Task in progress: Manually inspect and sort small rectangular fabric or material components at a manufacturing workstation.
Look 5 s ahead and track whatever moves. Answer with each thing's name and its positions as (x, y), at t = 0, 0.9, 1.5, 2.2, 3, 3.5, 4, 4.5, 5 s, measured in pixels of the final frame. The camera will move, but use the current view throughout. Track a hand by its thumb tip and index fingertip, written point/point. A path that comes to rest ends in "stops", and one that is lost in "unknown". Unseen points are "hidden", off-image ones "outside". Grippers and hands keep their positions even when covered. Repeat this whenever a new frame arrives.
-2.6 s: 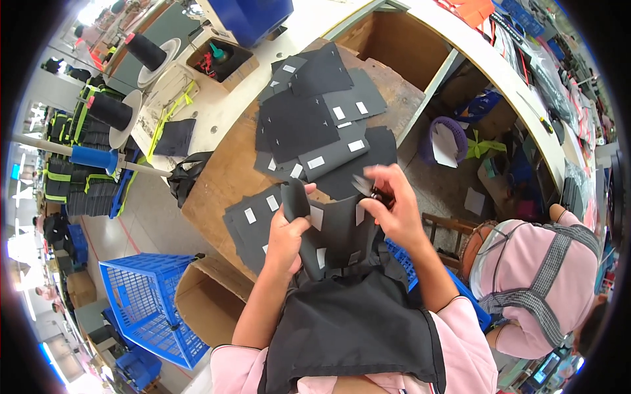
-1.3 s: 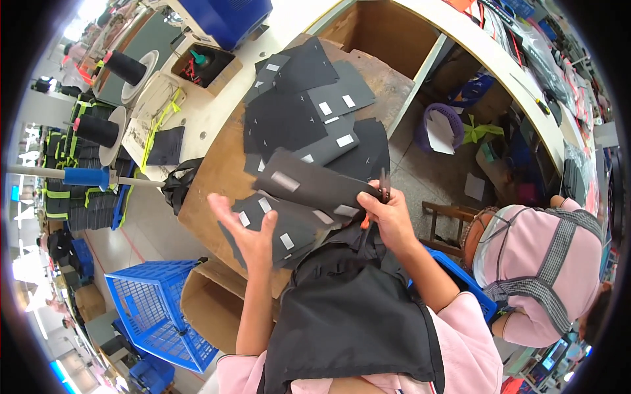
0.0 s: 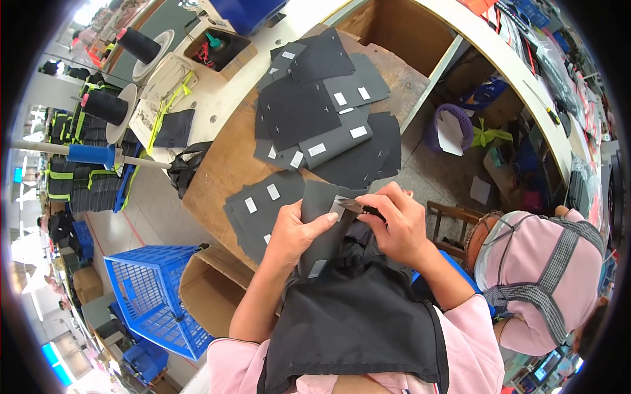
thread snips with orange cord: (359, 207) (360, 215) (359, 214) (368, 214) (365, 220) (358, 221) (373, 209) (349, 215) (361, 173)
dark fabric panel with grey patches: (321, 227) (315, 241) (312, 240) (314, 236) (310, 236) (311, 240) (327, 231) (319, 227) (288, 222)
left hand: (334, 215)/(334, 206) (331, 236)/(335, 225) (330, 236)/(334, 225) (331, 227)/(335, 219) (327, 228)/(329, 220) (330, 231)/(331, 226) (315, 203)/(314, 195) (318, 209)/(309, 197) (276, 207)/(259, 188)
right hand: (365, 213)/(368, 198) (374, 221)/(367, 210) (374, 222)/(364, 209) (348, 220)/(350, 215) (368, 225)/(368, 212) (366, 227)/(363, 216) (356, 224)/(361, 217) (350, 221)/(349, 206) (359, 181)/(361, 169)

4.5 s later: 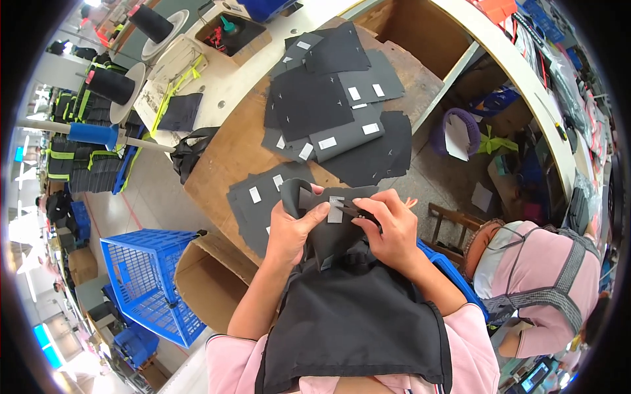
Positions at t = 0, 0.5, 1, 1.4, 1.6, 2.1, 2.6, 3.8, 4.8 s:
thread snips with orange cord: (359, 212) (373, 170) (347, 109) (342, 168) (356, 163) (354, 196) (357, 205) (365, 204) (372, 206)
dark fabric panel with grey patches: (330, 223) (296, 216) (278, 210) (266, 205) stops
dark fabric panel with grey patches: (311, 102) (311, 102) (307, 102) (317, 126) (334, 193) (325, 219) (324, 228) (316, 227) (322, 226)
left hand: (328, 204)/(319, 190) (283, 199)/(266, 178) unknown
right hand: (359, 219)/(361, 203) (369, 178)/(373, 166) (339, 118)/(355, 115) (328, 172)/(335, 172) (349, 162)/(342, 148) (358, 204)/(359, 185) (356, 213)/(358, 195) (365, 210)/(365, 197) (365, 214)/(369, 194)

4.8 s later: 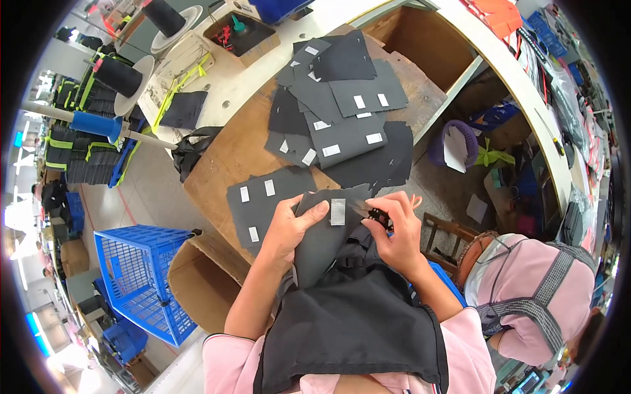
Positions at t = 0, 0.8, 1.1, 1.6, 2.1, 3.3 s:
thread snips with orange cord: (374, 214) (371, 204) (383, 206) (377, 210) (395, 202) (283, 257)
dark fabric panel with grey patches: (325, 231) (328, 230) (313, 197) (310, 210) (332, 217) (228, 240)
left hand: (328, 201)/(329, 202) (338, 202)/(344, 198) (304, 169)/(310, 164) (293, 194)/(298, 182) (289, 242)/(282, 227) (215, 256)/(218, 249)
right hand: (366, 221)/(371, 201) (369, 207)/(367, 197) (379, 193)/(368, 189) (367, 195)/(362, 206) (385, 183)/(382, 196) (268, 259)/(274, 239)

